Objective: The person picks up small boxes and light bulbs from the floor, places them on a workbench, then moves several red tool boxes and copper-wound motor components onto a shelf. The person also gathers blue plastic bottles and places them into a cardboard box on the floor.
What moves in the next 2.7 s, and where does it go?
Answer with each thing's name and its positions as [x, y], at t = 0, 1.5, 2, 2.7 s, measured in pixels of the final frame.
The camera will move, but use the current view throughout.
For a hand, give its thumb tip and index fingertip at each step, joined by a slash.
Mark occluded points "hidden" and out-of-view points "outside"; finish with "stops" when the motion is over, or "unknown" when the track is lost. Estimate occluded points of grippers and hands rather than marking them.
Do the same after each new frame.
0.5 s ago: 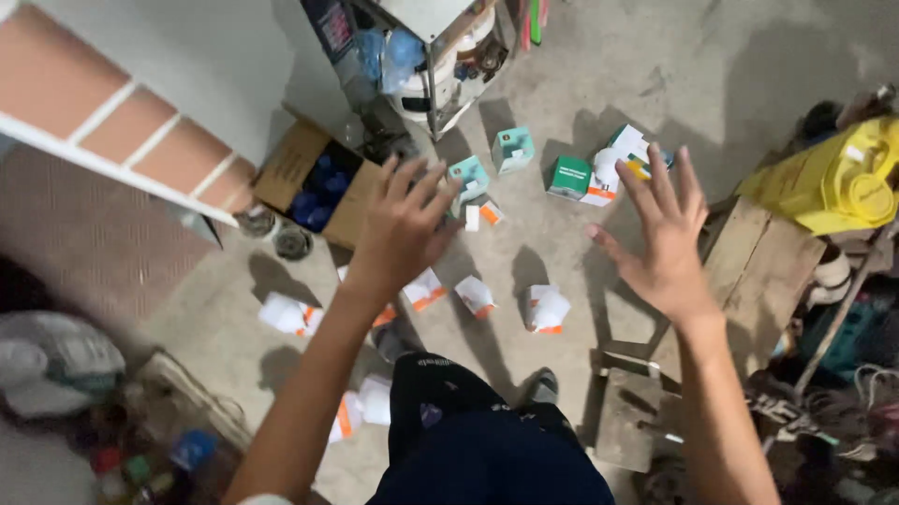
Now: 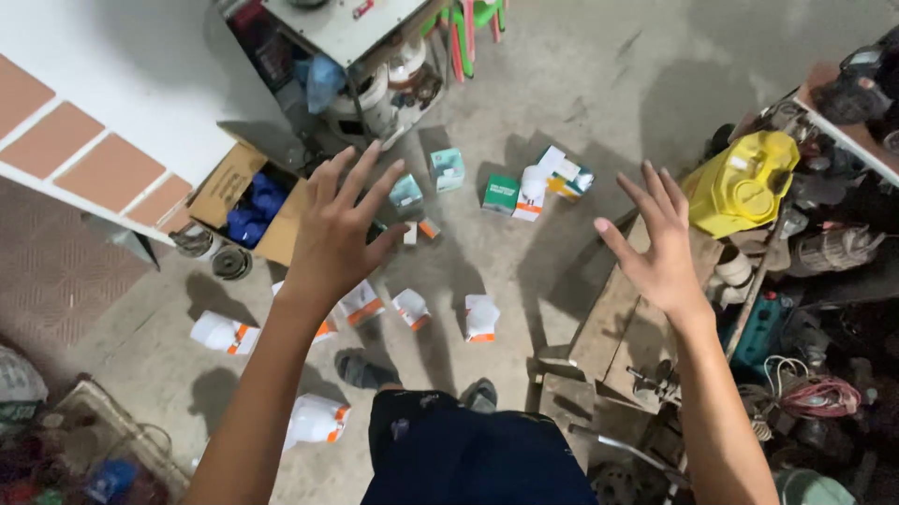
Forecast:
left hand: [404, 231]/[399, 166] [361, 252]/[323, 220] [408, 218]/[395, 168] [526, 343]/[550, 297]
right hand: [595, 226]/[617, 175] [484, 158]/[474, 124] [548, 193]/[558, 159] [634, 429]/[676, 407]

